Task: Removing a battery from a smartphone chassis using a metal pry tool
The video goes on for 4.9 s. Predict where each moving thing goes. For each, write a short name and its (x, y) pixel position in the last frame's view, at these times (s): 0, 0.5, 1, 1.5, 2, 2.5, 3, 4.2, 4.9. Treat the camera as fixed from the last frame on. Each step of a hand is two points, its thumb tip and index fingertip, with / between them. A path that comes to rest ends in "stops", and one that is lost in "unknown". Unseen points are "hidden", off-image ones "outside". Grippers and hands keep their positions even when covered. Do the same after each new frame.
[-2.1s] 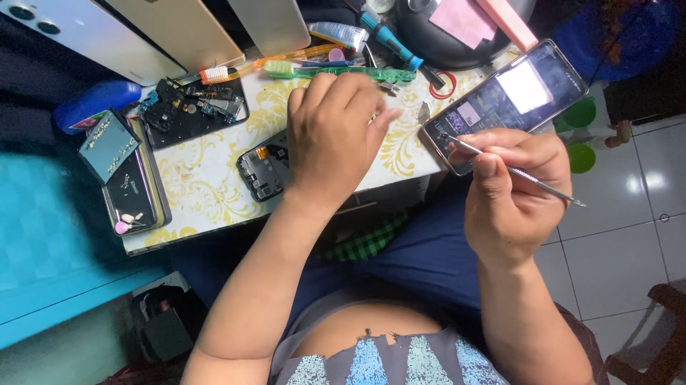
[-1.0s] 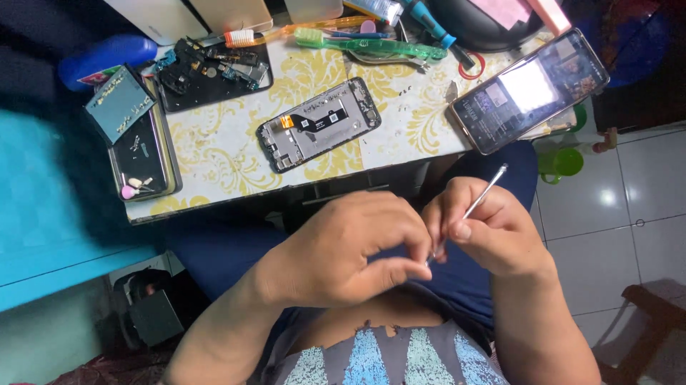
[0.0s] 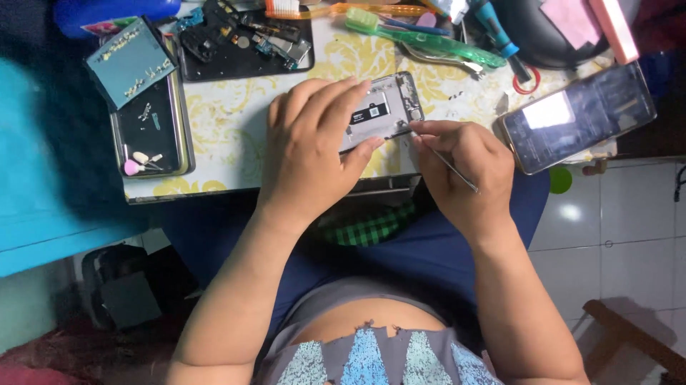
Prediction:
thin metal pry tool: (444, 160) (447, 155) (448, 157) (473, 144) (472, 144) (455, 154) (447, 155) stops
left hand: (379, 137)/(366, 86) (378, 138)/(366, 85) (376, 141)/(380, 125) (363, 137)/(404, 119) (375, 127)/(408, 112) (374, 139)/(392, 96) (375, 140)/(387, 91) (374, 144)/(383, 82) (376, 141)/(381, 81)
right hand: (420, 139)/(442, 157) (417, 141)/(429, 150) (416, 142)/(432, 153) (447, 129)/(460, 135) (444, 128)/(459, 135) (426, 140)/(437, 147) (419, 137)/(427, 147) stops

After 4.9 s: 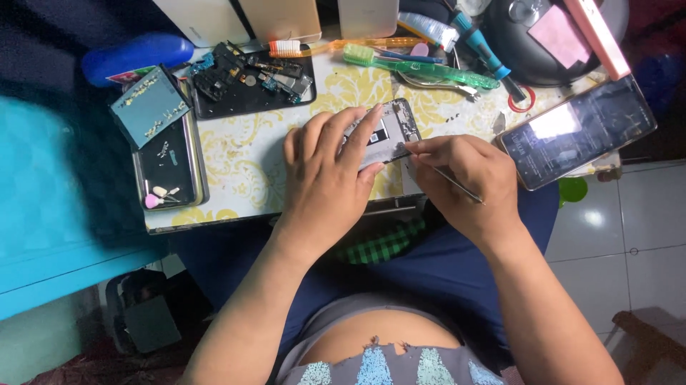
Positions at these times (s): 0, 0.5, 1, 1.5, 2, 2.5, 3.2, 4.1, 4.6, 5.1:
thin metal pry tool: (445, 175) (448, 176) (454, 172) (450, 174) (444, 174) (447, 175) (482, 166) (626, 191) (584, 213) (475, 249)
left hand: (379, 165)/(379, 111) (379, 166)/(379, 110) (376, 165)/(383, 140) (373, 166)/(388, 160) (372, 166)/(387, 160) (374, 167)/(388, 160) (416, 158)/(421, 152) (476, 106)/(486, 109) (546, 163)/(503, 165) (419, 222)/(409, 219)
right hand: (416, 160)/(429, 171) (417, 161)/(432, 171) (419, 159)/(434, 167) (418, 161)/(438, 170) (416, 162)/(430, 170) (420, 162)/(433, 168) (443, 155)/(459, 164) (578, 159)/(591, 175) (536, 189)/(560, 201) (440, 239)/(453, 242)

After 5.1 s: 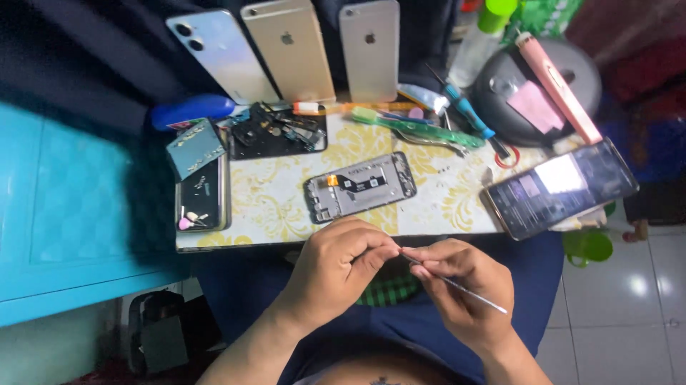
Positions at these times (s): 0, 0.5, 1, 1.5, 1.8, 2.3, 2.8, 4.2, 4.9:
thin metal pry tool: (452, 282) (426, 209) (412, 194) (435, 207) (436, 204) (432, 204) (371, 202) (364, 208) (367, 207)
open smartphone chassis with flex cable: (360, 187) (345, 184) (348, 185) (363, 187) (369, 187) (358, 192) (349, 191) stops
left hand: (396, 251)/(391, 249) (325, 184)/(336, 174) (356, 207)/(320, 144) (361, 216)/(369, 198) (369, 216)/(394, 191) (347, 222)/(331, 183) (334, 221)/(327, 198) stops
right hand: (422, 272)/(432, 274) (399, 184)/(405, 201) (392, 176)/(401, 187) (419, 190)/(429, 193) (422, 188)/(432, 191) (414, 190)/(418, 192) (357, 194)/(358, 198) (345, 194)/(352, 203) (350, 193)/(354, 204)

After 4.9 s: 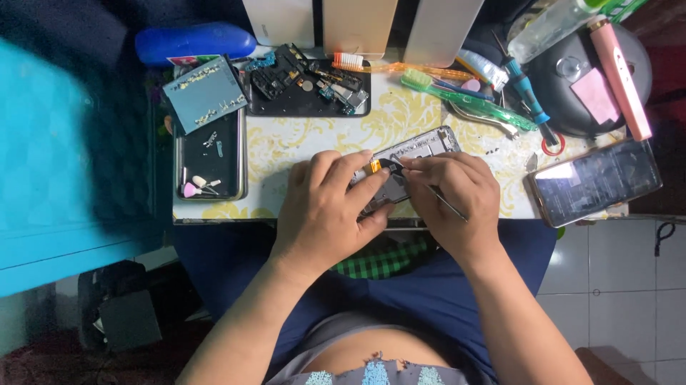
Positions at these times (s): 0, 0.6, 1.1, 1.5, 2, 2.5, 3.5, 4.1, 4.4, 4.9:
thin metal pry tool: (431, 188) (484, 198) (467, 181) (468, 185) (470, 181) (470, 184) stops
open smartphone chassis with flex cable: (402, 171) (414, 167) stops
left hand: (388, 204)/(384, 175) (373, 169)/(400, 172) (434, 214)/(410, 157) (431, 213)/(409, 159) (428, 212)/(410, 160) (429, 213)/(410, 164) stops
right hand: (409, 171)/(416, 184) (454, 181)/(465, 189) (444, 160)/(455, 172) (444, 166)/(458, 179) (447, 162)/(455, 169) (446, 166)/(459, 179) (446, 168)/(457, 181) (448, 166)/(456, 177) (449, 165)/(454, 178) (448, 169)/(459, 182)

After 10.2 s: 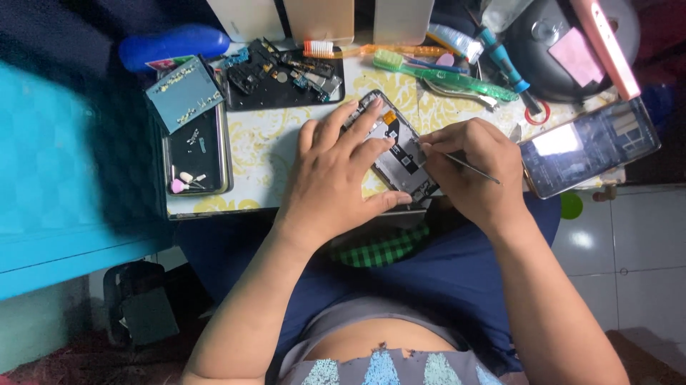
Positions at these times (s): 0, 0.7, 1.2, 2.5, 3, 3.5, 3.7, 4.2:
thin metal pry tool: (458, 161) (458, 163) (458, 167) (471, 162) stops
open smartphone chassis with flex cable: (393, 148) (395, 150) (398, 153) (421, 171) (418, 164) (419, 166) stops
left hand: (410, 197)/(388, 145) (411, 197)/(407, 135) (410, 198)/(416, 145) (432, 134)/(413, 134) (426, 138)/(411, 139) (424, 141)/(417, 140) (421, 138)/(417, 142) (431, 138)/(415, 143)
right hand: (429, 148)/(438, 152) (426, 150)/(441, 155) (452, 138)/(458, 153) (466, 131)/(468, 145) stops

